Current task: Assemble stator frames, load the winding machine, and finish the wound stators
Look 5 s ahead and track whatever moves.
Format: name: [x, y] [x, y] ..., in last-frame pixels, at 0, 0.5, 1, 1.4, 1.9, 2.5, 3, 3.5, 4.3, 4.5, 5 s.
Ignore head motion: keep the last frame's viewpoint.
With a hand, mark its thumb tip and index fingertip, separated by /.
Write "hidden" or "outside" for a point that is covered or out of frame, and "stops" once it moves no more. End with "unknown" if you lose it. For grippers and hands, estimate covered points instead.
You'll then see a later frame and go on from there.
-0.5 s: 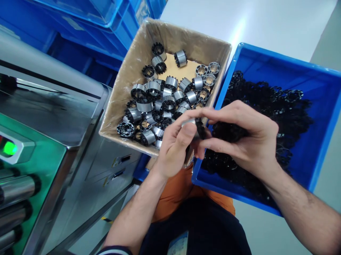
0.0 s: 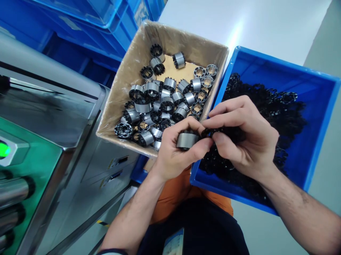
silver stator core: [186, 140] [183, 137] [185, 138] [191, 126] [195, 131] [179, 119] hidden hidden hidden hidden hidden
silver stator core: hidden hidden hidden hidden hidden hidden hidden hidden [194, 107] [194, 126] [192, 128]
handful of black plastic end frames: [226, 134] [222, 128] [230, 129] [227, 130] [225, 133] [247, 113] [244, 106] [249, 100] [249, 113] [230, 121] [221, 133]
left hand: [214, 142]/[201, 140] [204, 133]/[200, 135] [208, 136]/[199, 129] [187, 112]/[201, 123] [193, 121]/[206, 120] [203, 119]/[190, 109] [199, 72]/[200, 71] [197, 72]/[203, 68] [188, 68]/[202, 101] [181, 104]/[204, 123] [180, 111]/[202, 128]
right hand: [208, 134]/[201, 131] [219, 103]/[209, 121] [201, 137]/[211, 122] [203, 124]/[203, 121] [208, 128]/[199, 124] [218, 106]/[213, 101] [231, 109]/[236, 86] [237, 95]/[242, 84] [222, 138]/[234, 95] [205, 140]/[214, 107] [197, 150]/[200, 119]

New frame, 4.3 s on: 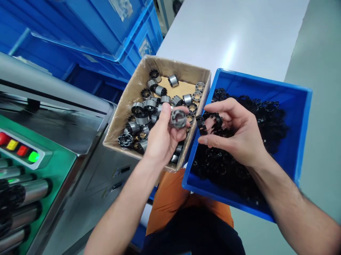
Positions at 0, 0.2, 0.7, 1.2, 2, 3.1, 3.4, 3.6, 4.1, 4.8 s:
silver stator core: [178, 119] [179, 134] [177, 136] [179, 138] [181, 136] [174, 138] [179, 138] [174, 137] hidden hidden
handful of black plastic end frames: [213, 123] [203, 129] [199, 139] [196, 130] [204, 138] [208, 141] [204, 143] [202, 142] [217, 116] [231, 99]
left hand: [170, 93]/[187, 114] [166, 117]/[190, 131] [166, 123]/[187, 136] [168, 119]/[191, 129] [174, 119]/[191, 125] [193, 139]/[191, 124] [171, 123]/[190, 125] [185, 135]/[190, 126] [190, 94]/[178, 87] [206, 86]/[203, 85]
right hand: [194, 142]/[203, 110] [185, 144]/[191, 118] [181, 153]/[182, 129] [188, 141]/[185, 117] [180, 150]/[184, 129] [185, 150]/[175, 133] [184, 153]/[174, 139] [183, 150]/[176, 131] [207, 125]/[210, 105] [226, 100]/[226, 106]

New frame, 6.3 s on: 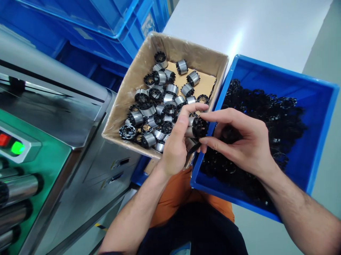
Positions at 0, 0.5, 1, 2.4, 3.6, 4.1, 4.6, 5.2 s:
silver stator core: [192, 127] [199, 128] [188, 118] [203, 134] [201, 136] [204, 135] hidden hidden
handful of black plastic end frames: [228, 133] [230, 130] [224, 125] hidden hidden hidden hidden hidden
left hand: [185, 107]/[206, 110] [196, 114]/[213, 116] [186, 100]/[198, 104] [199, 119]/[214, 115] [200, 117]/[218, 112] [207, 123]/[220, 115] [188, 113]/[145, 68] [198, 123]/[193, 118]
right hand: [199, 140]/[197, 120] [204, 137]/[209, 105] [210, 124]/[205, 124] [209, 129]/[206, 132] [212, 131]/[207, 137] [210, 132]/[208, 138] [219, 138]/[219, 121] [233, 129]/[228, 125]

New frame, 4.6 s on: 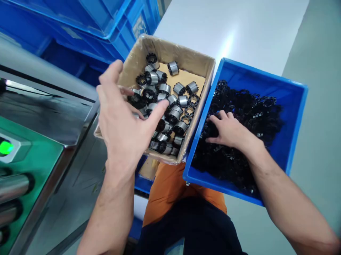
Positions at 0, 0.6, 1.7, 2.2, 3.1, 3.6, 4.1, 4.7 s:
silver stator core: hidden [181, 125] [182, 131] [187, 125] [185, 123] [186, 117] [187, 123] [188, 128]
handful of black plastic end frames: hidden [225, 121] [216, 122] [210, 122] [214, 121] [212, 127] [214, 129] [211, 135]
left hand: [178, 110]/[137, 68] [188, 119]/[183, 115] [212, 137]/[198, 131] [182, 112]/[197, 117] [172, 107]/[197, 116] [185, 104]/[195, 105] [181, 108]/[196, 113] [186, 112]/[202, 110]
right hand: [210, 135]/[210, 119] [222, 127]/[218, 122] [207, 123]/[208, 116] [195, 125]/[195, 119] [200, 123]/[200, 108] [196, 133]/[202, 113] [191, 132]/[193, 111] [186, 143]/[190, 119]

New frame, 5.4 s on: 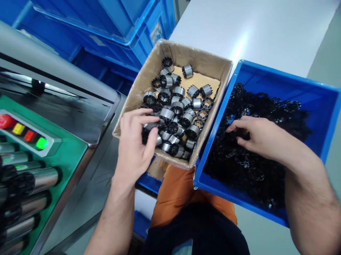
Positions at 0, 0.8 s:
left hand: [157, 130]/[157, 120] outside
right hand: [238, 135]/[227, 131] [168, 179]/[177, 164]

